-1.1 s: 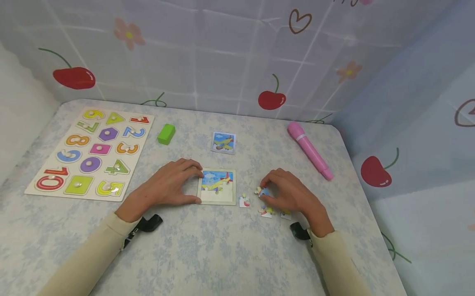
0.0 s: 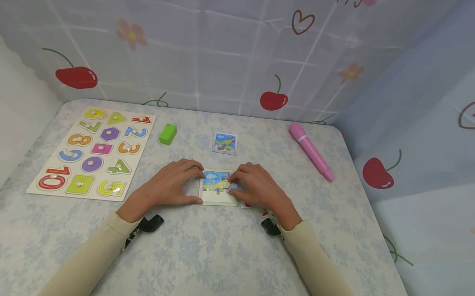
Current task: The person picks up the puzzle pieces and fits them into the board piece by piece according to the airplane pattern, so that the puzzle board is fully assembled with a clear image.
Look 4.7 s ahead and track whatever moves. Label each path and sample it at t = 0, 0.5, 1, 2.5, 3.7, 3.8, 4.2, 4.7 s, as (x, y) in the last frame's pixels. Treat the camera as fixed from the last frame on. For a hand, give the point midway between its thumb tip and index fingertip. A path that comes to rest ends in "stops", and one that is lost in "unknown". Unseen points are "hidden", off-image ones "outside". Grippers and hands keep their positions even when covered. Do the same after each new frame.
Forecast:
white and red puzzle piece: (247, 205) hidden hidden (245, 202) (222, 192) (220, 192) (212, 194) (210, 195)
right hand: (232, 188) (230, 189) (230, 190) (246, 205) (224, 194) (221, 194) (213, 196) (209, 198)

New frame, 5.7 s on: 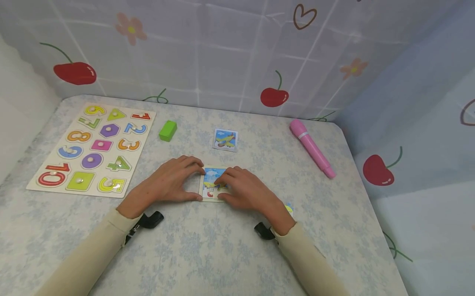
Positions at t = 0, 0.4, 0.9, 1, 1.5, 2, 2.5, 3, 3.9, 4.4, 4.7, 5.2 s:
white, yellow and red puzzle piece: hidden hidden hidden hidden (269, 207) (270, 208) (262, 204) (247, 196) (223, 192) stops
right hand: (220, 192) (238, 191) (253, 195) (256, 196) (265, 205) (270, 211) (264, 207) (248, 199) (225, 194) (221, 195) stops

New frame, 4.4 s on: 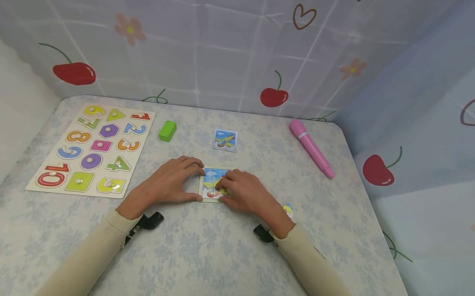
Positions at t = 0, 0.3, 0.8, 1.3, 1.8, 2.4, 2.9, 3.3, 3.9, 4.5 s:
white puzzle piece with yellow wingtip: (288, 210) (288, 210) (288, 210) (288, 210) (288, 210) (288, 210) (288, 209) (288, 209) (264, 198) (245, 193)
right hand: (220, 195) (220, 195) (220, 197) (242, 195) (266, 199) (283, 207) (288, 212) (287, 211) (264, 201) (246, 196)

